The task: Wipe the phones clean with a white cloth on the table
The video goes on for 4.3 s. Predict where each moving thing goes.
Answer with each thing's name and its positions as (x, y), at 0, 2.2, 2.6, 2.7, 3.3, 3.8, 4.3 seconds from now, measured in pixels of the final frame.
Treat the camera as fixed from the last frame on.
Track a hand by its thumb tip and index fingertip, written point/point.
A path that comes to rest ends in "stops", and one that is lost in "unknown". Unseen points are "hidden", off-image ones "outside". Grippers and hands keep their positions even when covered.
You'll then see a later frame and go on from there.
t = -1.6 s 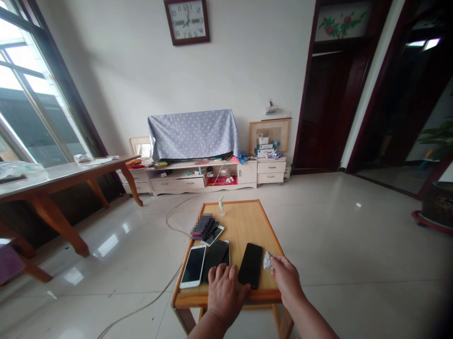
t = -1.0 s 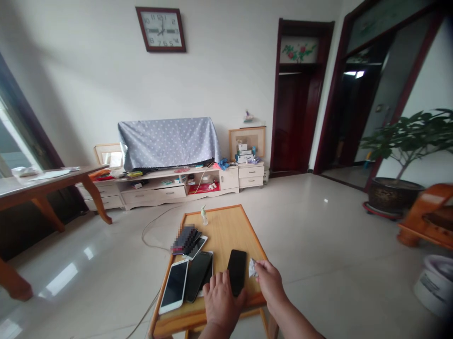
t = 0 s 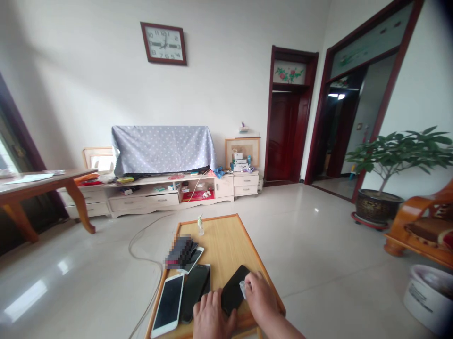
small white cloth: (243, 288) hidden hidden hidden hidden (248, 267) (235, 294)

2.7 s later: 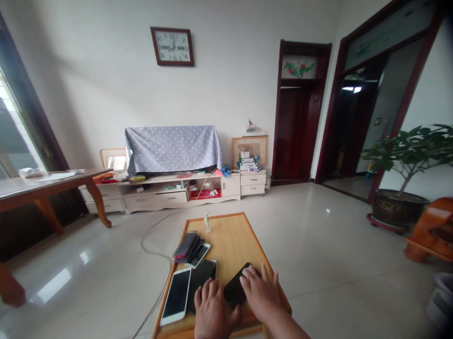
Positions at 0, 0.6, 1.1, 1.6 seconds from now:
black smartphone: (238, 286) (238, 287) (242, 283) (245, 280)
small white cloth: hidden hidden (253, 266) (239, 290)
right hand: (240, 283)/(240, 274) (241, 277)/(239, 269) (255, 270)/(253, 263) (236, 304)/(228, 300)

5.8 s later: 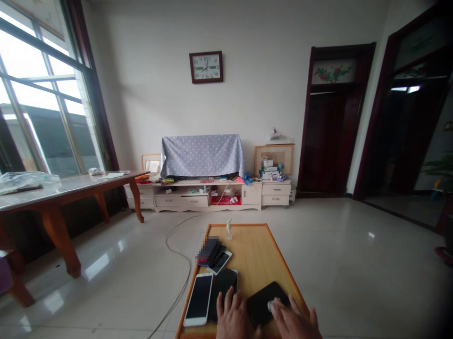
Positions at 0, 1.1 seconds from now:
right hand: (277, 307)/(273, 301) (262, 296)/(256, 290)

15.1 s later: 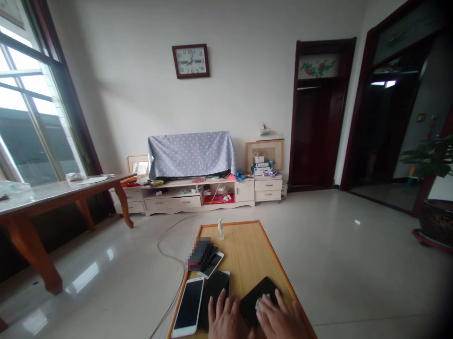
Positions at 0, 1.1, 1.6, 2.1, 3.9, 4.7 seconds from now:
black smartphone: (258, 300) (260, 296) (260, 294) (256, 300) (260, 299) (278, 329)
small white cloth: (259, 305) hidden hidden (262, 291) (275, 283) (305, 330)
left hand: (250, 327)/(241, 301) (236, 311)/(240, 300) unknown

